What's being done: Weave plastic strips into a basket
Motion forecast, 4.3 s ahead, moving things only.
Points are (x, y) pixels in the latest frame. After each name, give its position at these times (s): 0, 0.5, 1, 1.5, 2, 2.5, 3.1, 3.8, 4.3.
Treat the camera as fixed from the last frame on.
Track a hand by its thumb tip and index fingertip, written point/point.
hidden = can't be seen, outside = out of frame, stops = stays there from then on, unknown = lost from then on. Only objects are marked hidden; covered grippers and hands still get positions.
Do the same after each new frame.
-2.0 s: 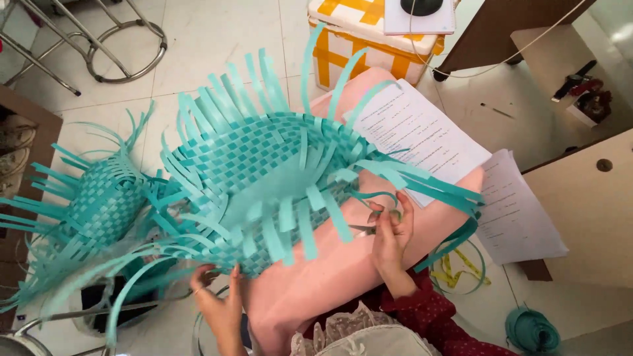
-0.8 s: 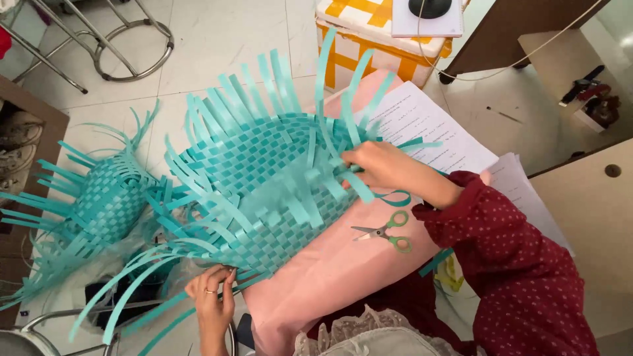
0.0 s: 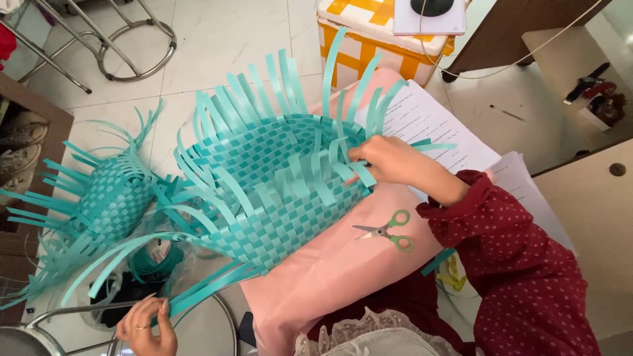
left hand: (164, 301)/(167, 305) (174, 297)/(172, 297) (172, 296)/(172, 294) (178, 293)/(178, 290) (175, 295)/(176, 294) (177, 292)/(179, 289) (176, 289)/(179, 287) (179, 287)/(180, 286) (186, 287)/(189, 285)
right hand: (384, 158)/(368, 166) (405, 201)/(410, 198) (372, 176)/(367, 183) (367, 204)/(382, 197) (360, 190)/(366, 194) (361, 193)/(371, 190) (347, 184)/(356, 182) (357, 196)/(357, 200) (341, 214)/(337, 212)

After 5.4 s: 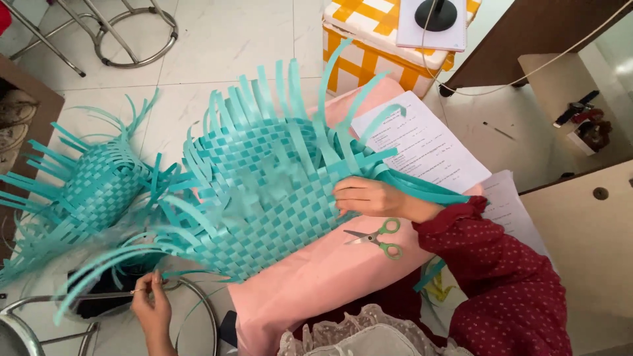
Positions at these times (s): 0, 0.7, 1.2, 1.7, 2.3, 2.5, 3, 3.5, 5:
large teal woven basket: (271, 196) (273, 190) (277, 188) (281, 188) (288, 183) (286, 183) (295, 174) (296, 171) (295, 169)
left hand: (155, 276)/(158, 276) (157, 274)/(160, 272) (167, 276)/(168, 278) (157, 277)/(157, 280) (121, 288)/(126, 295) (115, 311)/(123, 302) (223, 281)/(218, 280) (311, 238)/(304, 183) (314, 221)/(298, 196)
right hand: (335, 208)/(340, 206) (346, 235)/(347, 217) (351, 170)/(356, 133) (365, 191)/(392, 184) (371, 169)/(406, 161) (367, 171)/(404, 162) (381, 160)/(421, 164) (373, 162)/(394, 165) (332, 219)/(340, 193)

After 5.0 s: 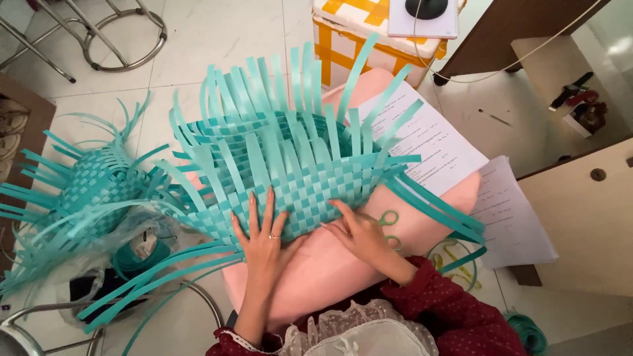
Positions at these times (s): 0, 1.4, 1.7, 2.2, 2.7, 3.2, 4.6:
left hand: (307, 231)/(288, 207) (304, 238)/(288, 197) (304, 234)/(287, 196) (304, 233)/(286, 196) (305, 230)/(286, 196) (303, 230)/(287, 196) (292, 229)/(282, 201)
right hand: (325, 227)/(332, 200) (305, 234)/(312, 205) (313, 233)/(319, 207) (352, 210)/(358, 187) (354, 211)/(359, 191) (357, 207)/(369, 185) (393, 173)/(407, 154)

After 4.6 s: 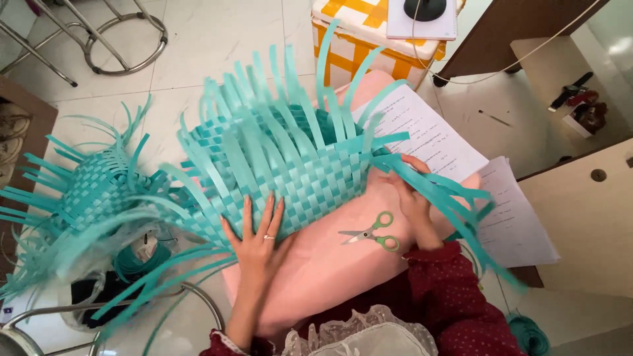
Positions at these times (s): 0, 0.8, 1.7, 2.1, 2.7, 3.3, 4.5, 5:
large teal woven basket: (281, 176) (285, 200) (267, 191) (255, 192) (282, 183) (333, 162) (329, 163) (290, 183)
left hand: (293, 229)/(283, 201) (263, 197)/(184, 206) (275, 185)/(215, 149) (271, 245)/(244, 212) (352, 226)/(334, 194) (399, 235)/(420, 198) (400, 235)/(420, 196) (361, 242)/(308, 218)
right hand: (393, 173)/(406, 154) (420, 259)/(438, 235) (353, 297)/(351, 275) (350, 298)/(353, 274) (391, 245)/(389, 238) (404, 236)/(400, 231) (401, 237)/(398, 231) (399, 239)/(393, 236)

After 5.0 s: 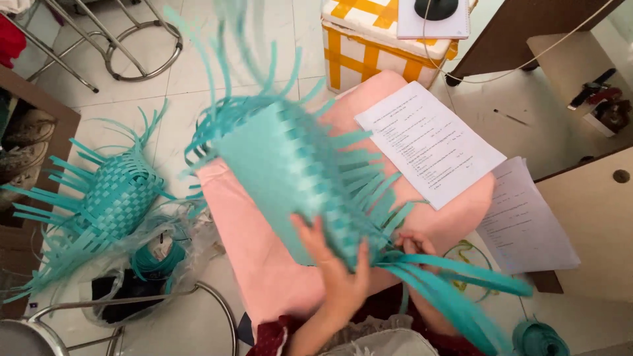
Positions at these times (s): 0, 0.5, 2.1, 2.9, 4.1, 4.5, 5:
large teal woven basket: (295, 183) (252, 196) (249, 191) (266, 195) (263, 196) (255, 203) (235, 211)
left hand: (365, 243)/(312, 218) (264, 252)/(226, 239) (289, 231)/(201, 202) (307, 230)/(239, 196) (297, 237)/(231, 206) (286, 260)/(221, 225) (253, 264)/(196, 232)
right hand: (406, 241)/(400, 238) (364, 227)/(353, 224) (398, 285)/(412, 266) (430, 312)/(428, 312) (344, 253)/(338, 244) (320, 250)/(347, 248) (283, 259)/(316, 256)

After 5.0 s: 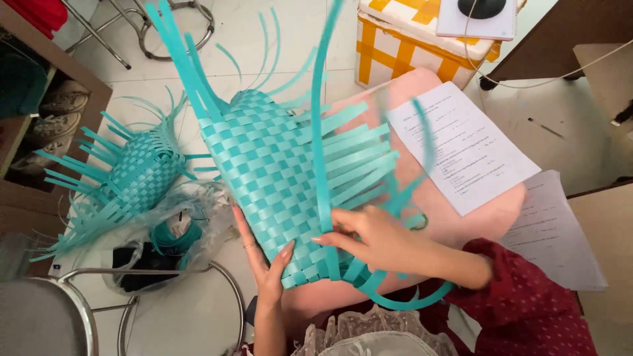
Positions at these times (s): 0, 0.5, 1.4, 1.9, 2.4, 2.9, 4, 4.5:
left hand: (289, 242)/(236, 205) (294, 236)/(242, 207) (289, 246)/(290, 221) (329, 273)/(320, 242) (331, 280)/(318, 250) (332, 289)/(318, 250) (336, 297)/(318, 250) (333, 290)/(323, 251)
right hand: (319, 240)/(352, 241) (349, 265)/(370, 271) (326, 250)/(345, 256) (325, 244)/(336, 242) (351, 269)/(352, 269) (351, 284)/(355, 284) (353, 293)/(352, 283) (350, 287)/(352, 269)

